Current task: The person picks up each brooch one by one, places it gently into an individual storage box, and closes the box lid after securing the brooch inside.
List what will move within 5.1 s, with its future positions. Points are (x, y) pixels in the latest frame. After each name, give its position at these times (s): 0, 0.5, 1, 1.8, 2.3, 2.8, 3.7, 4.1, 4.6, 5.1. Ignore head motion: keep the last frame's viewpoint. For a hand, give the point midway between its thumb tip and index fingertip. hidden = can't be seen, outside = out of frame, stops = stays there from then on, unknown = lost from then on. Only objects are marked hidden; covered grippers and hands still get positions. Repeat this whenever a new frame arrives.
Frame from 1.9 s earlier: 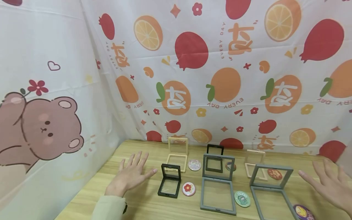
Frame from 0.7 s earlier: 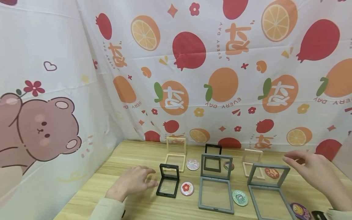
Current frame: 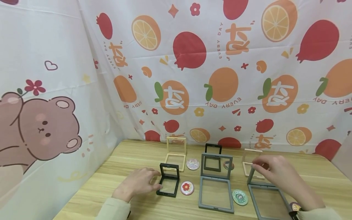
left hand: (152, 183) (153, 186) (154, 189) (151, 190) (152, 191) (155, 191) stops
right hand: (242, 167) (226, 167) (218, 170) (197, 176) (187, 180) (181, 185) (180, 190) (177, 188) (177, 189) (179, 191)

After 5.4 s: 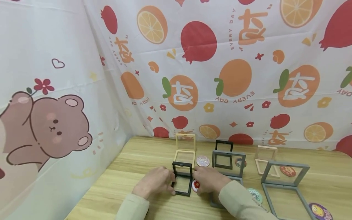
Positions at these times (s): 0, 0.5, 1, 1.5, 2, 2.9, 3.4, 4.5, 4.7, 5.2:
white brooch with red flower: (197, 185) (197, 185) (195, 184) (194, 186) (190, 187) (186, 183) (185, 182) (182, 184) stops
right hand: (190, 189) (189, 189) (187, 189) (186, 190) (184, 192) (178, 188) (176, 187) stops

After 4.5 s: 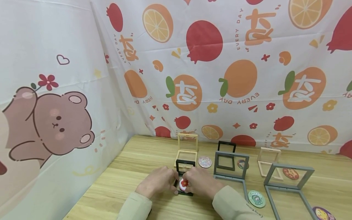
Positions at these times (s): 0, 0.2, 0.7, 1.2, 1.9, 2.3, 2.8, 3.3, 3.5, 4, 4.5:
left hand: (169, 189) (169, 190) (169, 191) (166, 179) (166, 165) (168, 162) (170, 162) (171, 165) (172, 165) stops
right hand: (177, 189) (177, 188) (176, 188) (183, 184) (184, 175) (183, 169) (183, 167) (182, 166) (182, 167) (182, 168) (182, 170)

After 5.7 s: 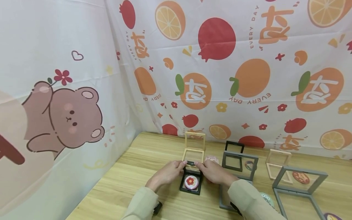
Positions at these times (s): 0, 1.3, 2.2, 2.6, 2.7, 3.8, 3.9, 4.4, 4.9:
left hand: (178, 165) (178, 169) (178, 171) (177, 172) (177, 173) (176, 178) (176, 179) (176, 181) (175, 182)
right hand: (191, 170) (187, 175) (188, 178) (187, 178) (186, 179) (186, 184) stops

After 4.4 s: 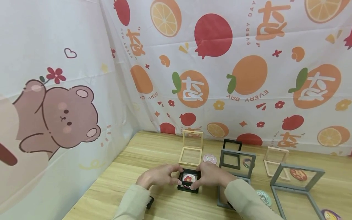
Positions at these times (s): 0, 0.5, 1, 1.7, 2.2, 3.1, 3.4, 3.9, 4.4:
left hand: (173, 180) (172, 181) (172, 182) (172, 183) (172, 184) (176, 179) (181, 176) (187, 177) (193, 177)
right hand: (184, 182) (184, 183) (185, 187) (185, 187) (185, 188) (186, 182) (194, 178) (203, 177) (214, 176)

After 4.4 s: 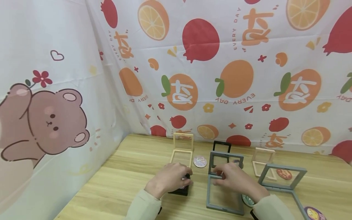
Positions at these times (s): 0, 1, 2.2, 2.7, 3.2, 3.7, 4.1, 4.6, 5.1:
left hand: (183, 181) (193, 184) (198, 189) (199, 191) (199, 192) stops
right hand: (203, 179) (220, 184) (227, 189) (232, 186) (234, 189) (235, 194) (236, 194) (238, 196) (238, 200)

